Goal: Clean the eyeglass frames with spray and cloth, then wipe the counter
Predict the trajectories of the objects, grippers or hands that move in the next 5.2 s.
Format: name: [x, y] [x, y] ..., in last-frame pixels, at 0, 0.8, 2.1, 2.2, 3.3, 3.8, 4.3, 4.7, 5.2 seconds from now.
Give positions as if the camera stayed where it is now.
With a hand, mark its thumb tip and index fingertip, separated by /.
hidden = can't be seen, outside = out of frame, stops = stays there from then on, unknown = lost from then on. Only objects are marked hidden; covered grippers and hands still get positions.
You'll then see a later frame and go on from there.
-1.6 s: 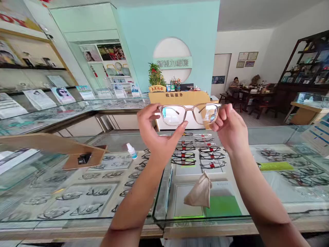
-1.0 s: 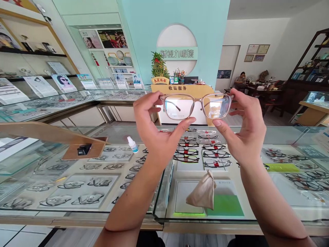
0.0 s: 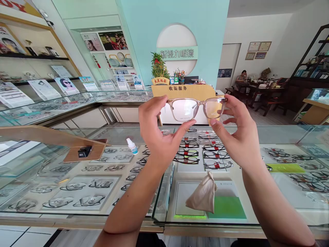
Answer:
clear tan-framed eyeglasses: [199, 108] [193, 104] [205, 111] [205, 111] [206, 111] [206, 112] [203, 114] [198, 110] [207, 109]
left hand: [196, 124]/[169, 99] [187, 118]/[162, 93] [195, 128]/[170, 100] [193, 127]/[169, 100] [198, 131]/[167, 101] [199, 128]/[172, 101] [196, 128]/[169, 102] [186, 118]/[173, 100] [192, 110]/[201, 122]
right hand: [211, 122]/[221, 95] [217, 123]/[228, 94] [254, 101]/[248, 119] [257, 100]/[249, 120] [244, 104]/[235, 100] [248, 103]/[229, 104] [239, 108]/[223, 111] [234, 109]/[221, 106] [207, 125]/[204, 122]

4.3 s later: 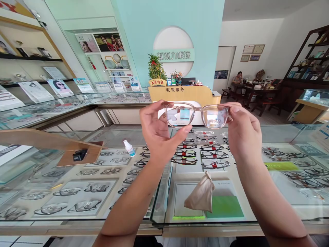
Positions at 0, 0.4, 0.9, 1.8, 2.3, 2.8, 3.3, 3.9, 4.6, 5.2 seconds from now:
left hand: [192, 128]/[165, 104] [182, 119]/[169, 102] [188, 111]/[197, 123] [180, 119]/[179, 118] [158, 136]/[154, 145] [156, 135]/[158, 141] [165, 130]/[167, 132] [168, 128]/[172, 129] [160, 120]/[159, 121] [158, 120]/[149, 132]
right hand: [232, 109]/[218, 112] [228, 110]/[216, 107] [203, 125]/[200, 122] [200, 121]/[200, 120] [186, 135]/[185, 135] [183, 137]/[184, 139] [174, 129]/[174, 129] [171, 125]/[172, 128] [162, 123]/[160, 120] [187, 130]/[187, 129]

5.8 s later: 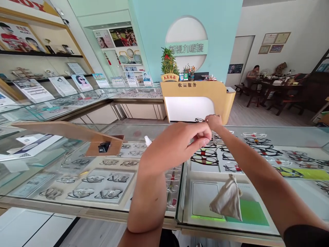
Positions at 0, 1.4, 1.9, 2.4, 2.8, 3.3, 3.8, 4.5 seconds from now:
black-framed eyeglasses: [202, 121] [236, 134] [235, 136] [238, 136] [222, 145] [218, 149] [220, 150] [221, 151]
right hand: [203, 120]/[204, 123] [240, 137]/[239, 137] [238, 140]/[238, 137] [243, 140]/[237, 135] [230, 151]/[220, 148] [224, 156]/[217, 155] [224, 153]/[221, 153] [228, 154]/[228, 156]

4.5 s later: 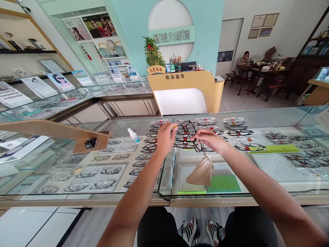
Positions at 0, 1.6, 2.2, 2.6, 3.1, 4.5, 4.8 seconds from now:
black-framed eyeglasses: [192, 135] [219, 117] [206, 125] [200, 130] [192, 139] [206, 125] [206, 125]
small white spray bottle: [134, 136] [132, 136] [168, 130] [166, 133] [179, 137] [130, 135] [130, 136]
left hand: [176, 127]/[178, 126] [140, 129]/[133, 128] [160, 119]/[169, 129] [157, 122]/[171, 138] [180, 131]/[180, 140] [135, 128]/[132, 131] [136, 130]/[132, 133]
right hand: [195, 136]/[197, 138] [219, 117]/[219, 117] [205, 129]/[210, 130] [202, 130]/[204, 132] [192, 140]/[195, 141] [209, 124]/[210, 126] [208, 125]/[210, 126]

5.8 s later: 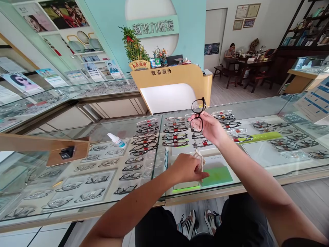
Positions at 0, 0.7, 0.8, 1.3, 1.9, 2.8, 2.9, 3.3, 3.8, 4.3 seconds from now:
black-framed eyeglasses: [197, 115] [197, 117] [195, 118] [193, 121] [187, 127] [186, 127] [186, 127] [187, 127] [183, 130] [185, 128]
beige cleaning cloth: [198, 163] [186, 150] [181, 144] [176, 139] [180, 146] [180, 145] [180, 145] [182, 145] [180, 143] [184, 144]
left hand: [208, 177]/[195, 174] [181, 141]/[183, 142] [177, 137]/[182, 136] [169, 128]/[178, 126] [185, 140]/[179, 135] [186, 143]/[184, 138] [186, 142]/[184, 137] [185, 142]/[186, 136] [184, 136]/[183, 139] [186, 140]/[185, 132]
right hand: [199, 114]/[201, 117] [198, 117]/[201, 119] [197, 118]/[200, 120] [194, 121]/[197, 123] [186, 129]/[189, 131] [187, 128]/[189, 130] [187, 128]/[189, 130] [187, 127]/[189, 130] [182, 133]/[185, 136] [181, 135]/[188, 134]

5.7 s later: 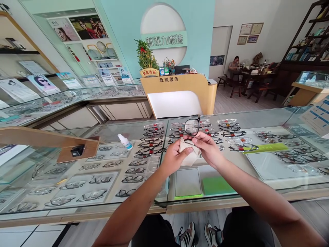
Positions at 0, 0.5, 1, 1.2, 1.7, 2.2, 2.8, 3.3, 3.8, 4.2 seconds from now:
black-framed eyeglasses: [191, 135] [190, 137] [189, 144] [187, 146] [191, 148] [191, 147] [189, 148] [189, 146] [200, 134] [197, 139]
beige cleaning cloth: [189, 152] [182, 146] [181, 147] [181, 151] [182, 155] [182, 150] [180, 152] [169, 145] [196, 175] [202, 185]
left hand: [193, 148]/[191, 140] [177, 140]/[183, 142] [186, 144]/[184, 138] [185, 143]/[183, 144] [188, 148]/[184, 145] [188, 149]/[185, 141] [187, 150]/[185, 144] [169, 132]/[174, 139] [203, 169]/[204, 162] [178, 143]/[177, 141]
right hand: [192, 139]/[193, 140] [192, 143]/[193, 145] [188, 148]/[190, 152] [185, 154]/[189, 156] [187, 152]/[192, 157] [189, 151]/[191, 154] [187, 155]/[190, 157] [192, 146]/[193, 150] [203, 133]/[202, 136] [198, 137]/[201, 144]

